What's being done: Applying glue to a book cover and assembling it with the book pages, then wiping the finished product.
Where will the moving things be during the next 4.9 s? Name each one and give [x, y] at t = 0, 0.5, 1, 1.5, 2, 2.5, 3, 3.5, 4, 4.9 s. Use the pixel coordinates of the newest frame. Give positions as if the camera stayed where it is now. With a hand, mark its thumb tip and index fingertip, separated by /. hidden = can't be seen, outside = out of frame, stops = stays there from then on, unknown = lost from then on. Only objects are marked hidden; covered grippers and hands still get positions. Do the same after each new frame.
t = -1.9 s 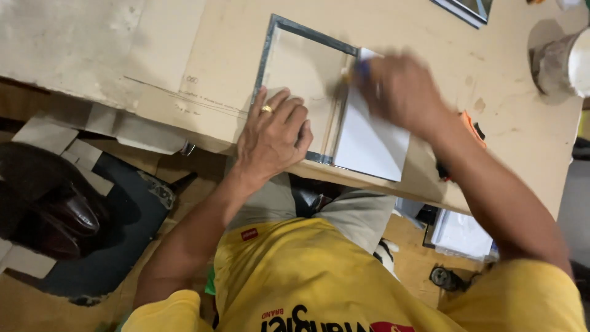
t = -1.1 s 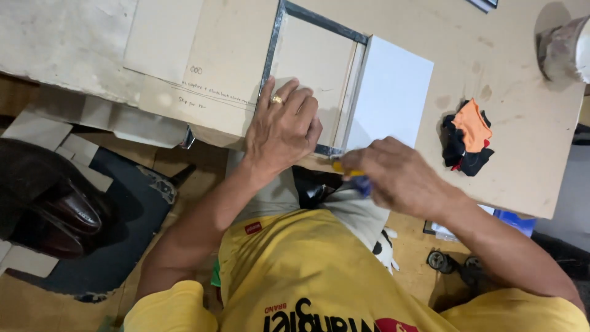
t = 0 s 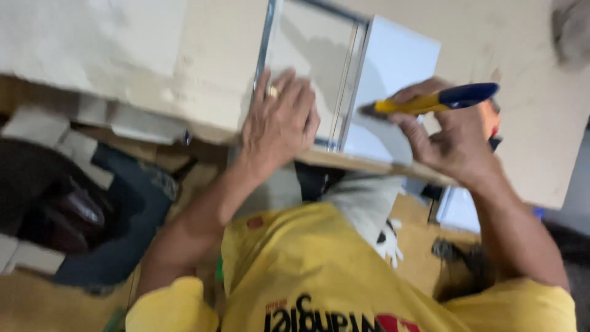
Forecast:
mint-green hardcover book with hourglass design: [345, 81] [343, 85] [361, 87] [362, 96] [400, 94] [358, 88] [352, 92] [351, 94] [384, 100] [446, 86]
glue brush with yellow and blue handle: [426, 101] [393, 2] [488, 156] [573, 89] outside stops
left hand: [311, 108]/[310, 96] [308, 108]/[308, 100] [296, 81]/[300, 61] [283, 35]/[262, 11] [339, 64]/[341, 11] [324, 51]/outside [316, 46]/[317, 14] [328, 50]/[319, 8] [399, 53]/[374, 12] [435, 153]/[445, 73]
right hand: [393, 129]/[385, 121] [377, 17]/[382, 4] [504, 160]/[472, 143] [586, 84]/[580, 84] [474, 124]/[447, 110] [430, 138]/[419, 116] [420, 132]/[406, 121] [409, 131]/[396, 127] [437, 128]/[409, 108] [405, 168]/[448, 106]

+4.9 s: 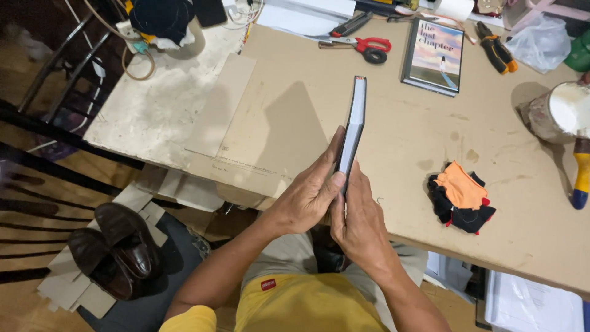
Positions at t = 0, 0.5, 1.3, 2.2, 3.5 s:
mint-green hardcover book with hourglass design: [351, 138] [351, 133] [339, 123] [383, 204] [346, 143]
left hand: [342, 175]/[343, 130] [345, 168]/[346, 123] [345, 111]/[336, 79] [374, 211]/[373, 204] [360, 135]/[306, 101]
right hand: [336, 192]/[350, 148] [335, 187]/[349, 144] [345, 138]/[348, 110] [404, 200]/[404, 179] [392, 215]/[365, 178]

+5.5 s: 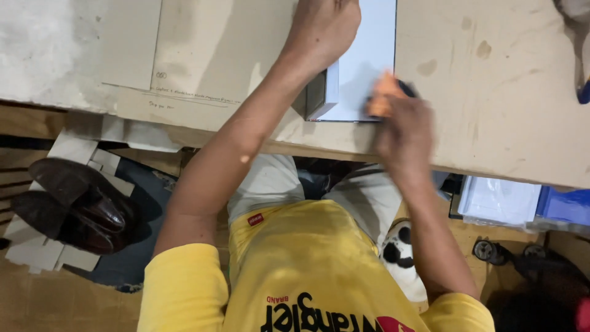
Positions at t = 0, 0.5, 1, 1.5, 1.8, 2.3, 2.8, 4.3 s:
mint-green hardcover book with hourglass design: [350, 60] [342, 58] [347, 59] [345, 65] [300, 51] [309, 64] [310, 58] [316, 67]
orange, black and red rag: [389, 95] outside [383, 68] [413, 123] [368, 138] [439, 105] [365, 106] [367, 94]
left hand: outside/[337, 5] [329, 17]/outside [334, 14]/outside [327, 8]/outside outside [278, 51]/outside [338, 93]/[334, 38] [269, 51]/[246, 17]
right hand: [384, 112]/[369, 112] [353, 18]/[354, 24] [388, 97]/[367, 81] [434, 112]/[427, 111] [403, 127]/[385, 120] [442, 118]/[433, 101] [374, 128]/[358, 110] [368, 109]/[363, 91]

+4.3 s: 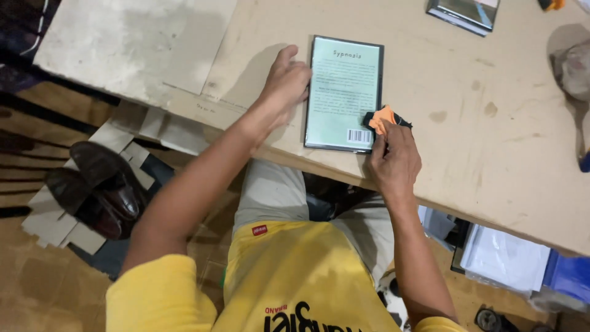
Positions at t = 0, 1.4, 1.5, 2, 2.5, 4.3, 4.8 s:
mint-green hardcover book with hourglass design: [344, 95] [357, 125] [358, 124] [359, 124] [359, 124] [346, 108] [349, 95]
orange, black and red rag: [385, 123] [407, 172] [407, 176] [398, 96] [403, 132] [493, 158] [488, 154]
left hand: [308, 73]/[294, 45] [376, 191]/[387, 136] [375, 189]/[386, 139] [372, 185]/[382, 134] [370, 188]/[381, 137] [316, 142]/[315, 162] unknown
right hand: [385, 137]/[382, 122] [407, 187]/[403, 174] [404, 191]/[398, 176] [402, 105]/[394, 99] [404, 151]/[393, 142] [481, 159]/[484, 151] [509, 157]/[508, 147]

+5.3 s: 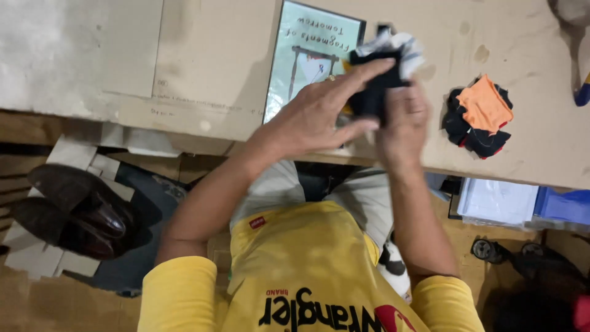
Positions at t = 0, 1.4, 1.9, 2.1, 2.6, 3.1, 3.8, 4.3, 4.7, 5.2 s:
mint-green hardcover book with hourglass design: [313, 66] [313, 66] [313, 66] [313, 66] [310, 82] [266, 134] [301, 99] [306, 85] [308, 83] [338, 92]
black, white and yellow rag: [380, 72] [352, 182] outside hidden hidden hidden hidden hidden hidden hidden
left hand: [368, 103]/[377, 56] [326, 107]/[324, 57] outside unknown
right hand: [398, 88]/[394, 65] [379, 173]/[367, 169] [363, 111]/[362, 86] [391, 92]/[389, 79] [364, 15]/[355, 15] [325, 206]/[321, 186] [339, 122]/[325, 103] [345, 107]/[333, 85] [341, 99]/[333, 79] [381, 109]/[383, 103]

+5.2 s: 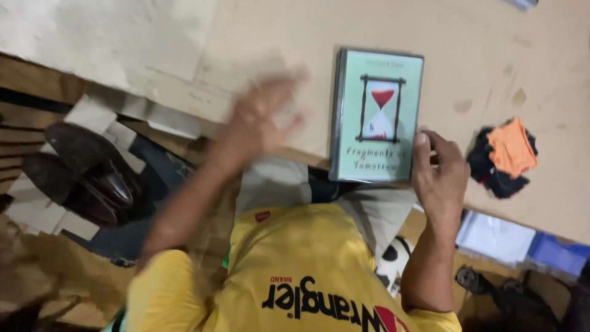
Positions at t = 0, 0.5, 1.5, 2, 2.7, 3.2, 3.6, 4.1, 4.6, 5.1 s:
mint-green hardcover book with hourglass design: [377, 116] [389, 119] [381, 119] [372, 119] [368, 122] [316, 148] [225, 25] outside hidden hidden
left hand: [306, 117]/[302, 76] [353, 192]/[356, 156] [343, 151]/[334, 110] [343, 143]/[339, 92] [365, 203]/[352, 136] [286, 195]/[275, 165] [198, 72]/[171, 36] outside outside outside
right hand: [419, 143]/[419, 135] [415, 168]/[429, 153] [415, 162]/[428, 146] [401, 162]/[416, 147] [394, 178]/[412, 160] [378, 199]/[372, 179] outside outside outside outside

